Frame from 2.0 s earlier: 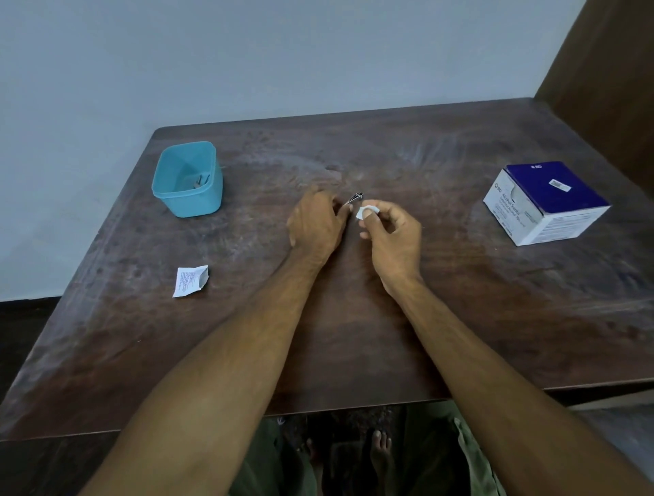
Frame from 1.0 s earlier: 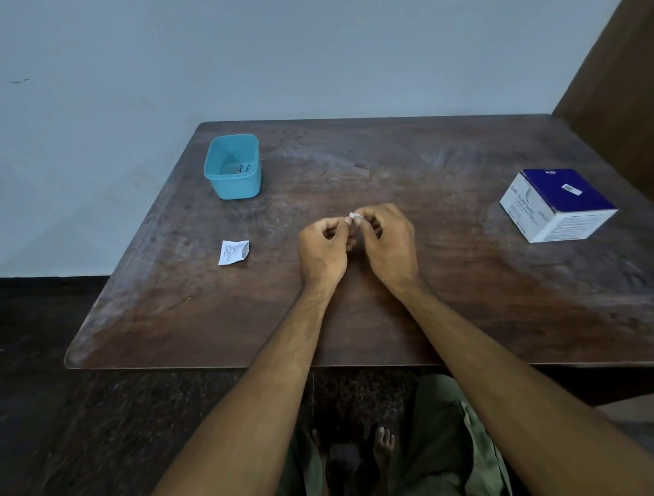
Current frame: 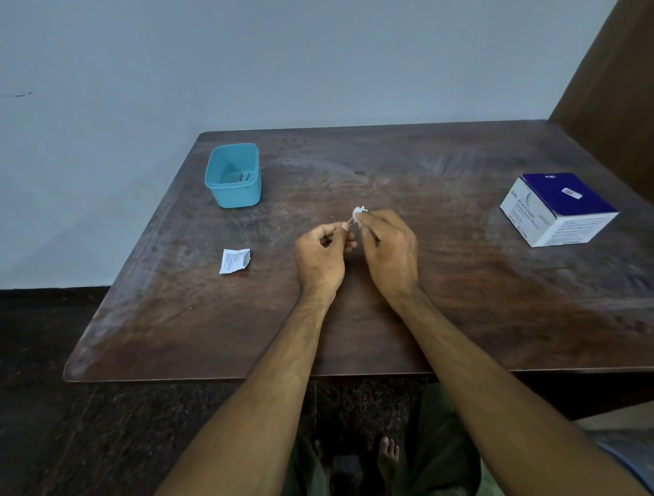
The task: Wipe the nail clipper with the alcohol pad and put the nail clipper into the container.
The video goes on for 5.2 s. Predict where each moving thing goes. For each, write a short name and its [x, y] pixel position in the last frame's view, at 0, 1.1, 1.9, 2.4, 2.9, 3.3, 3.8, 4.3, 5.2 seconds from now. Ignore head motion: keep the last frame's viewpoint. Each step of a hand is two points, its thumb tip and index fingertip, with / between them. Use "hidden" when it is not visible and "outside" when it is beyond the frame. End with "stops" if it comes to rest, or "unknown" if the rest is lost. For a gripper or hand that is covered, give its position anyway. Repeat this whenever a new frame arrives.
metal nail clipper: [355, 218] [355, 214] [358, 218] [350, 215] [347, 221] [346, 222] [350, 217] [338, 213] [346, 211]
small white alcohol pad: [359, 213] [351, 217] [344, 222] [342, 221] [352, 212] [351, 213] [363, 204] [342, 204] [353, 194]
left hand: [343, 226]/[349, 227] [349, 230]/[345, 219] [346, 229]/[356, 227] [340, 227]/[341, 224] [339, 227]/[342, 223] [339, 226]/[341, 222] [340, 226]/[343, 222] [336, 225]/[335, 220] [335, 225]/[335, 220]
right hand: [365, 220]/[358, 213] [359, 226]/[352, 215] [356, 239]/[347, 229] [344, 233]/[343, 232] [359, 221]/[361, 220] [370, 226]/[360, 221] [372, 209]/[365, 203] [350, 217]/[341, 207] [365, 197]/[353, 188]

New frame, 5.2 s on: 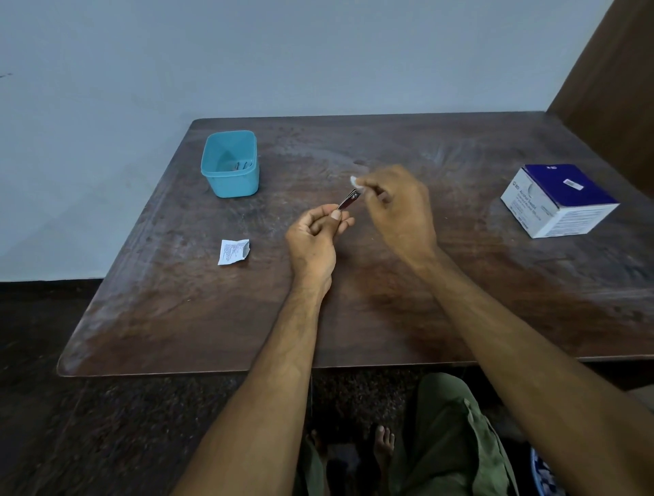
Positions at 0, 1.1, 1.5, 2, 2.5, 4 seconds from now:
metal nail clipper: [348, 201] [340, 209] [335, 206] [343, 209] [340, 203] [345, 205]
small white alcohol pad: [357, 183] [353, 210] [357, 211] [339, 199] [337, 204] [347, 203]
right hand: [369, 186]/[357, 177] [359, 218]/[350, 211] [359, 207]/[356, 203] [349, 201]/[340, 200] [344, 207]/[340, 208] [356, 208]/[347, 199]

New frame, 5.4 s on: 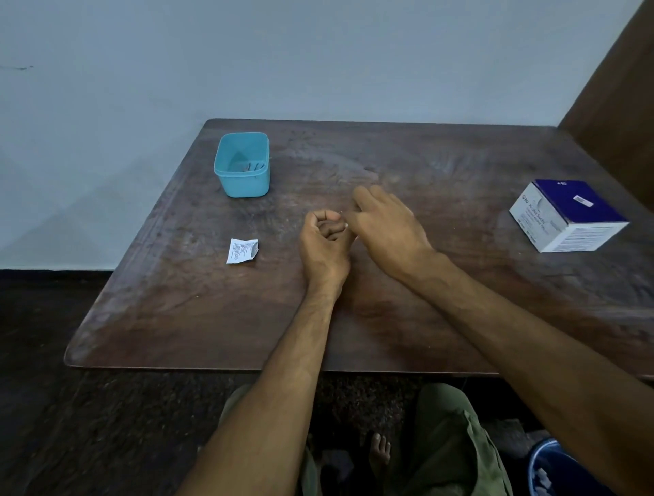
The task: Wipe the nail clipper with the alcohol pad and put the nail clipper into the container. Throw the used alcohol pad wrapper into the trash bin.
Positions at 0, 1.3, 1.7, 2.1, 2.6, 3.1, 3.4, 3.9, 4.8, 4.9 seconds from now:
small white alcohol pad: hidden [360, 197] [358, 210] [369, 212] [349, 206] [342, 185] [341, 191] [341, 195] [255, 235] [243, 237]
left hand: [355, 230]/[339, 219] [347, 216]/[348, 212] [358, 222]/[359, 216] [349, 224]/[351, 221] [247, 161]/[252, 167] [242, 155]/[231, 141] [248, 159]/[230, 142] [249, 143]/[244, 152] [243, 245]/[237, 244] [237, 242]/[234, 242]
right hand: [372, 237]/[365, 231] [370, 198]/[358, 195] [365, 217]/[358, 210] [372, 213]/[371, 204] [352, 206]/[351, 199] [345, 185]/[344, 180] [343, 192]/[342, 185] [345, 197]/[344, 190] [258, 241]/[257, 237] [247, 240]/[245, 238]

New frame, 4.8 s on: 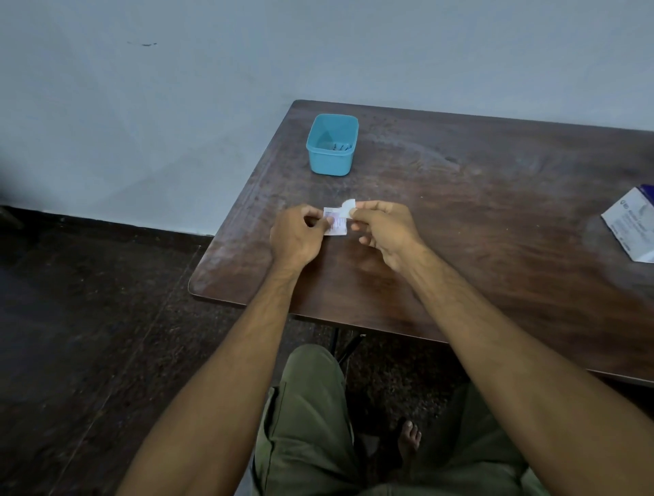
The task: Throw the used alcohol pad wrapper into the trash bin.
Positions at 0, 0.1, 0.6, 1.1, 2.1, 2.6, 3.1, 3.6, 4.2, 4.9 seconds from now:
small white alcohol pad: [348, 208] [338, 208] [333, 217] [337, 218] [407, 228] hidden hidden hidden hidden hidden
torn white printed pad wrapper: [335, 221] [333, 220] [332, 217] [336, 215] [406, 224] [451, 234] [462, 243] [471, 242] [480, 249] [487, 238]
left hand: [332, 216]/[325, 215] [328, 213]/[324, 213] [320, 210]/[323, 209] [331, 212]/[329, 212] [400, 227]/[402, 220] [437, 234]/[447, 228] [456, 237]/[456, 235] [465, 242]/[465, 231] [473, 242]/[474, 240] [484, 234]/[503, 237]
right hand: [350, 213]/[351, 209] [341, 211]/[341, 208] [339, 221]/[338, 216] [343, 218]/[348, 208] [415, 228]/[414, 215] [461, 236]/[460, 227] [472, 241]/[472, 234] [493, 233]/[485, 228] [484, 248]/[487, 244] [487, 252]/[485, 237]

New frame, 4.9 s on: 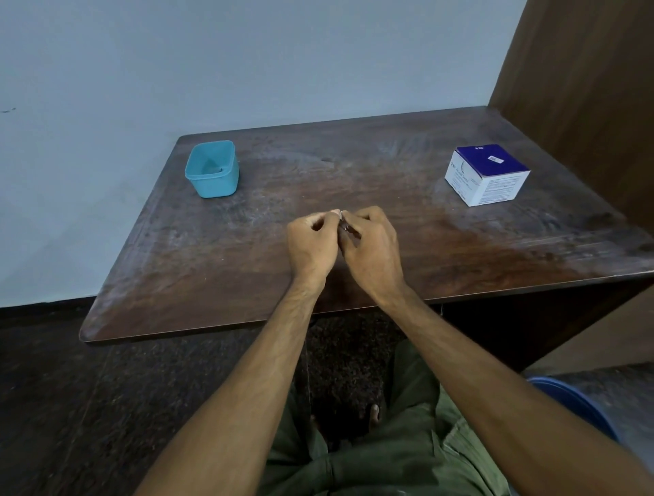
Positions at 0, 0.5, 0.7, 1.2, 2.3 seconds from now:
torn white printed pad wrapper: [339, 216] [397, 220] [463, 227] [647, 321] [619, 430]
left hand: [336, 213]/[347, 212] [386, 226]/[400, 225] [453, 238]/[462, 233] [623, 334]/[634, 315] [600, 411]/[617, 378]
right hand: [343, 227]/[340, 215] [404, 223]/[398, 213] [470, 231]/[465, 220] [653, 324]/outside [622, 431]/[624, 429]

